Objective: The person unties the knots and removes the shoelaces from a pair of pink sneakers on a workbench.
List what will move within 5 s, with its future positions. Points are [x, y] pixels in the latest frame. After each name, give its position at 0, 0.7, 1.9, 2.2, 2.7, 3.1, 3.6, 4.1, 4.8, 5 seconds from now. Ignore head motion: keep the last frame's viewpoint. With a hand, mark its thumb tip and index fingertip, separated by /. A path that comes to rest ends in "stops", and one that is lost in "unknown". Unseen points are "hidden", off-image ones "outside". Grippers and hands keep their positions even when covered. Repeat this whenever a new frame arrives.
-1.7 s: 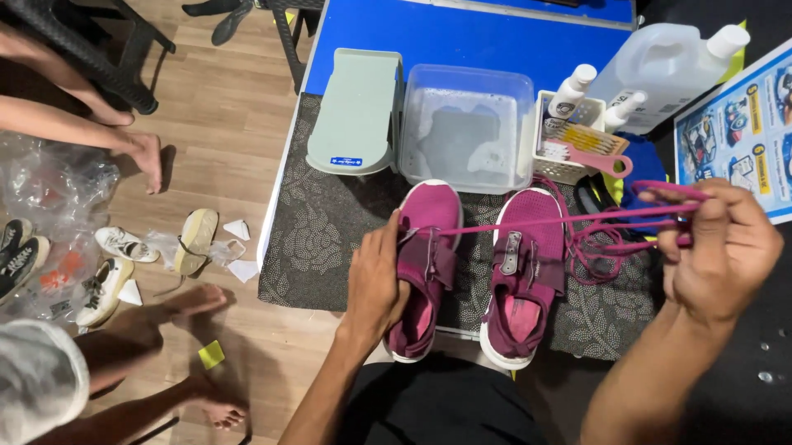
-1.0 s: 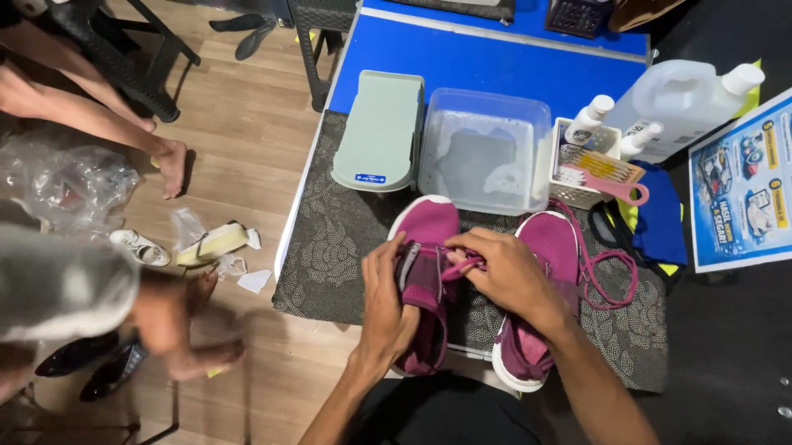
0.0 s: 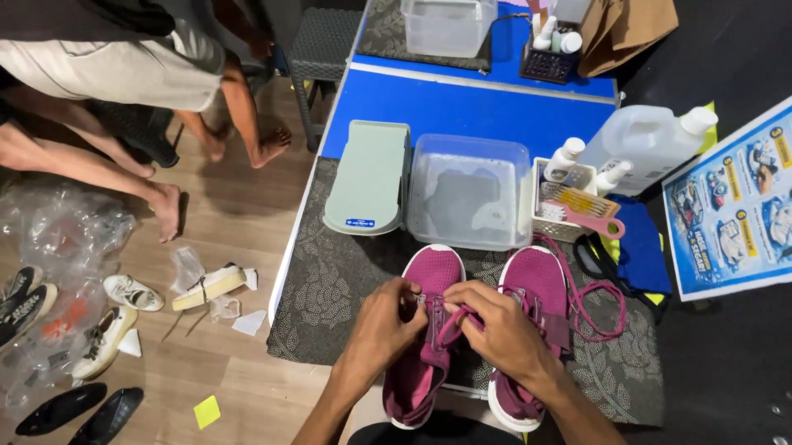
pink sneaker: [424, 334] [417, 326] [407, 323] [410, 325] [340, 314] [334, 299] stops
pink sneaker: [532, 328] [532, 328] [532, 328] [532, 328] [527, 333] [487, 330] [478, 318] [475, 324] [498, 328] [496, 322]
pink shoelace: [458, 321] [510, 305] [609, 315] [616, 313] stops
left hand: [422, 306]/[417, 291] [397, 298]/[398, 289] [375, 345]/[381, 308] [417, 350]/[386, 303] [303, 328]/[307, 311] [402, 351]/[409, 334] [475, 385]/[447, 340] [467, 349]/[464, 336] [457, 323]/[459, 333] [449, 304]/[451, 314]
right hand: [450, 312]/[444, 303] [500, 292]/[499, 294] [613, 312]/[605, 290] [542, 341]/[562, 301] [551, 358]/[564, 311] [509, 364]/[506, 352] [551, 295]/[548, 270] [520, 308]/[528, 285] [527, 331]/[528, 271] [523, 321]/[531, 269]

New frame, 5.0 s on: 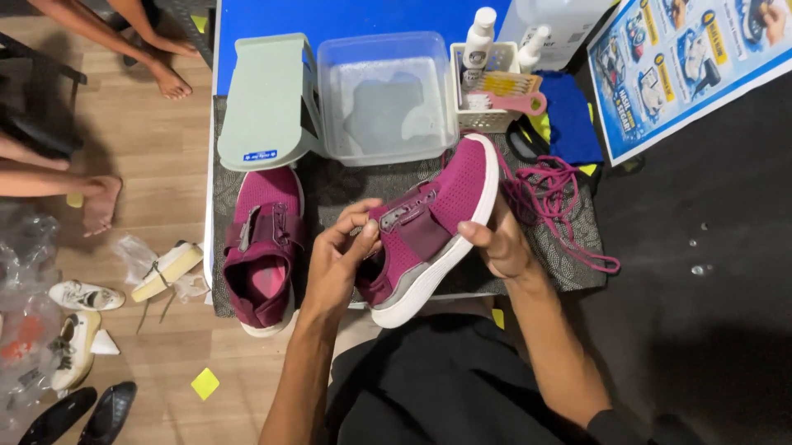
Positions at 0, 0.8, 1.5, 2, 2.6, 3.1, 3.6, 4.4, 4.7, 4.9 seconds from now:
pink sneaker: [428, 230] [430, 129] [408, 129] [408, 160] [415, 152] [431, 142] [422, 140] [422, 106] [339, 99] [375, 135]
left hand: [375, 223]/[382, 234] [395, 208]/[381, 181] [393, 213]/[351, 180] [416, 192]/[371, 134] [405, 171]/[384, 146] [390, 175]/[379, 173] [380, 163]/[373, 148] [412, 204]/[388, 173] [347, 188]/[363, 163] [356, 218]/[375, 195]
right hand: [457, 223]/[460, 169] [475, 120]/[483, 73] [410, 182]/[412, 148] [416, 222]/[406, 173] [428, 176]/[419, 140] [436, 158]/[434, 153] [428, 159]/[419, 133] [445, 119]/[435, 85] [509, 107]/[536, 79] [528, 106]/[528, 96]

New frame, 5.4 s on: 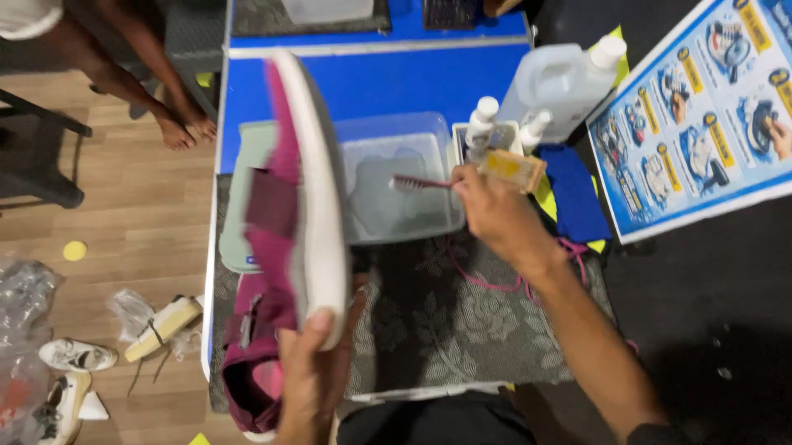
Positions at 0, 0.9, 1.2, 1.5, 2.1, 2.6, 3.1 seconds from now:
pink sneaker: [295, 204] [384, 169] [379, 172] [342, 156] [424, 192] [418, 195] [338, 201]
pink-handled brush: [427, 184] [405, 188] [397, 189] [392, 190] hidden hidden hidden
left hand: [326, 313]/[333, 277] [372, 254]/[361, 227] [334, 254]/[346, 231] [304, 251]/[322, 217] [358, 258]/[352, 229] [357, 265]/[341, 227] [244, 281]/[286, 239]
right hand: [458, 190]/[457, 184] [430, 208]/[429, 209] [436, 206]/[432, 213] [415, 200]/[412, 198] [432, 195]/[438, 191] [431, 186]/[438, 177] [435, 183]/[443, 178]

